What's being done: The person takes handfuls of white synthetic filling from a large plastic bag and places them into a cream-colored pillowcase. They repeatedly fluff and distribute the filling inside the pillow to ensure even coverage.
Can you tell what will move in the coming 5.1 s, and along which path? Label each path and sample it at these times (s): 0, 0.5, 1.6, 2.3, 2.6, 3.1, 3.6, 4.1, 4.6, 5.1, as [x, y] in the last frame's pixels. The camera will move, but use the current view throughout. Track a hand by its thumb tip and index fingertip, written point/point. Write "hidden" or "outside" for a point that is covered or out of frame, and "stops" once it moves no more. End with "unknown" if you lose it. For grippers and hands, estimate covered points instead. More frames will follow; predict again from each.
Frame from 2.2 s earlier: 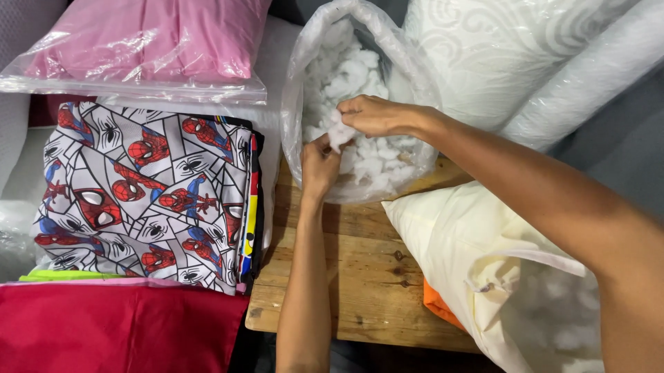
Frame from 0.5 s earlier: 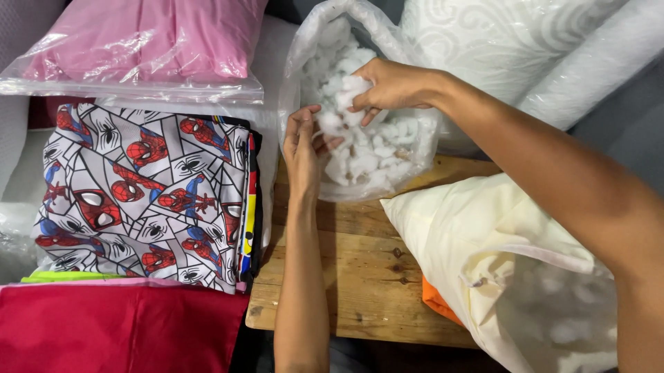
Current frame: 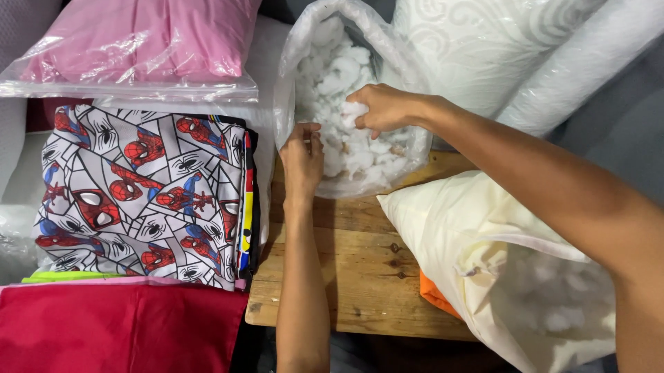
handful of white synthetic filling: [355, 112] [333, 120] [358, 91] [625, 274] outside outside outside outside outside outside
left hand: [311, 136]/[318, 127] [335, 145]/[329, 134] [329, 140]/[339, 143] [552, 314]/[544, 245] [626, 323]/[646, 298] [546, 317]/[536, 310] [649, 334]/outside [573, 327]/[581, 321] outside [634, 331]/[628, 325]
right hand: [363, 123]/[350, 119] [347, 129]/[323, 111] [355, 124]/[351, 119] [595, 301]/[570, 273] [639, 297]/[626, 303] outside [660, 291]/outside outside outside outside

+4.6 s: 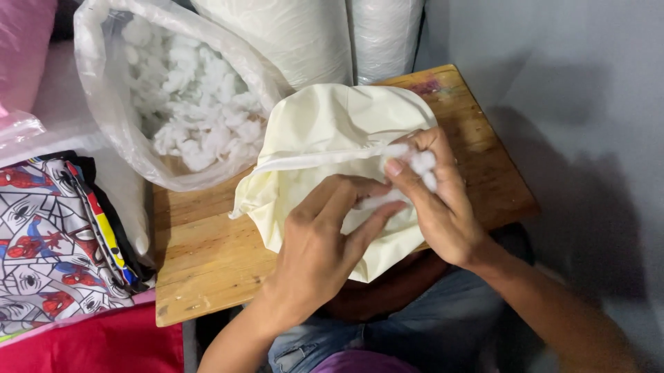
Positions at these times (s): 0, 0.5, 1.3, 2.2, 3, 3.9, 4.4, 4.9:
handful of white synthetic filling: [411, 174] [427, 150] [384, 183] [373, 180] [375, 170] [450, 169] [455, 176] [405, 176]
left hand: [394, 212]/[380, 193] [353, 207]/[342, 203] [337, 189]/[347, 168] [345, 184]/[355, 165] [348, 180]/[357, 167] [371, 214]/[369, 193] [404, 239]/[387, 236] [374, 201]/[384, 185]
right hand: [393, 164]/[404, 161] [413, 157]/[429, 154] [430, 187]/[417, 172] [410, 213]/[409, 207] [415, 201]/[427, 166] [443, 181]/[467, 177] [434, 195]/[436, 183] [408, 215]/[459, 164]

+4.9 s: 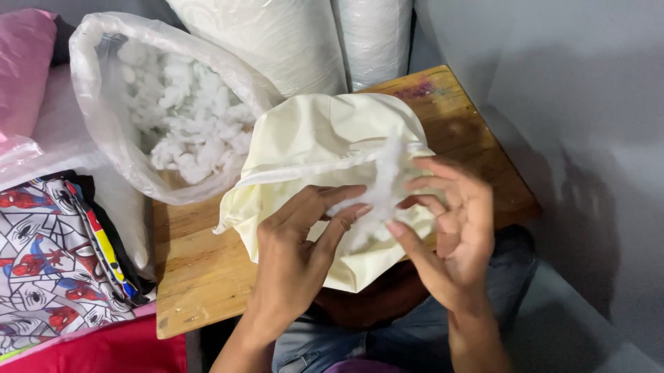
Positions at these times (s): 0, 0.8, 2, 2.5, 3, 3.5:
handful of white synthetic filling: [382, 186] [358, 213] [404, 203] [441, 205] hidden hidden
left hand: [352, 212]/[361, 197] [314, 207]/[334, 189] [371, 232]/[385, 219] [322, 212]/[328, 190] [347, 200]/[365, 185] [339, 168]/[351, 157]
right hand: [389, 225]/[437, 172] [381, 239]/[390, 231] [409, 212]/[427, 195] [436, 221]/[445, 196] [376, 163]/[369, 163] [393, 160]/[366, 143]

